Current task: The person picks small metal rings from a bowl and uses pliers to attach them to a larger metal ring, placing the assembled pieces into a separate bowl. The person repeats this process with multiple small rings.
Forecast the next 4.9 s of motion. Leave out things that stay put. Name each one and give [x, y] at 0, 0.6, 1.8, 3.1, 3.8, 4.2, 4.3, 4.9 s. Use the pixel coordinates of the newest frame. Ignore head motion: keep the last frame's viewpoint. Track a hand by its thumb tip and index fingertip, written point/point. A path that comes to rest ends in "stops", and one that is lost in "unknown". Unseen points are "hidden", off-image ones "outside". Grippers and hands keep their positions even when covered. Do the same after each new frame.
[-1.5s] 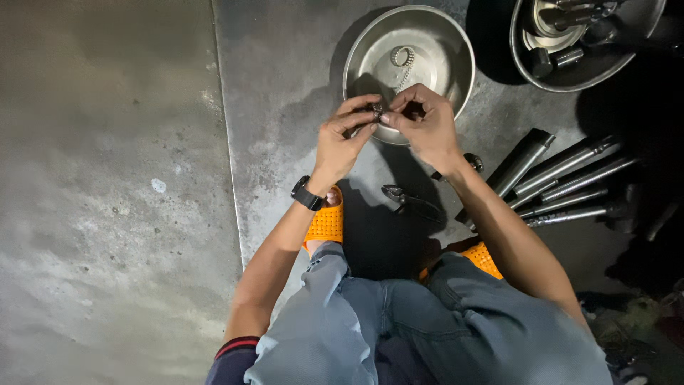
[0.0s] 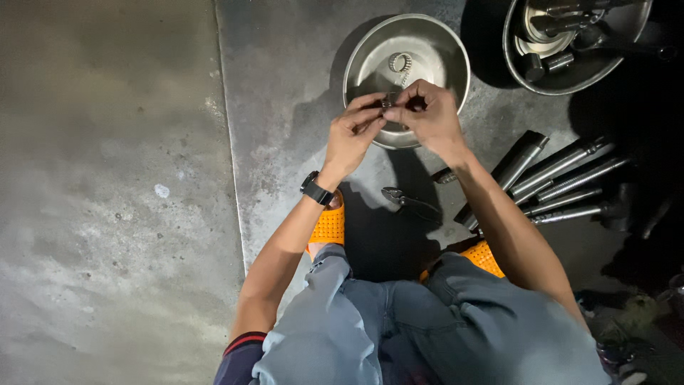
small metal bearing cage ring: [386, 105] [374, 99] [365, 99] [363, 95] [385, 100] [381, 96] [380, 95] [391, 97]
black-handled pliers: [407, 201] [407, 201] [407, 201] [407, 201] [407, 201] [406, 198] [408, 199] [421, 110]
left hand: [383, 121]/[385, 111] [374, 111]/[375, 100] [368, 110]/[368, 100] [370, 106]/[367, 98] [392, 115]/[389, 106] [376, 100]/[385, 98] [373, 98]/[383, 99] [387, 100]/[392, 105]
right hand: [387, 109]/[396, 102] [403, 107]/[404, 103] [399, 127]/[397, 119] [395, 127]/[395, 120] [389, 106]/[399, 97] [419, 211]/[414, 195] [417, 221]/[417, 204] [424, 127]/[436, 131]

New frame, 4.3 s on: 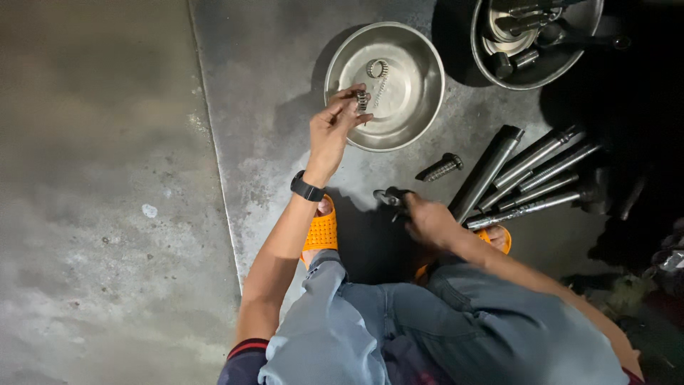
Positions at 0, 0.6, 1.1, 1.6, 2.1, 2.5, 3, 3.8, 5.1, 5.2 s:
small metal bearing cage ring: [362, 101] [373, 102] [374, 100] [368, 98] [364, 98] [353, 99] [355, 101] [342, 103] [362, 110] [356, 106]
black-handled pliers: [398, 200] [402, 112] [403, 114] [393, 113] [393, 112] [395, 129] [375, 204] stops
left hand: [356, 104]/[365, 104] [369, 105]/[374, 109] [371, 102]/[376, 107] [363, 100]/[369, 107] [362, 97]/[366, 109] [353, 100]/[356, 110] [357, 112]/[358, 106] [342, 114]/[344, 104] [359, 119]/[362, 111] [353, 117]/[355, 109]
right hand: [408, 221]/[407, 204] [406, 129]/[419, 132] [402, 125]/[419, 140] [400, 121]/[408, 132] [398, 120]/[403, 121] [395, 144]/[399, 125] [375, 153]/[375, 140] [368, 126]/[372, 120] [370, 111]/[374, 106] [379, 124]/[380, 116]

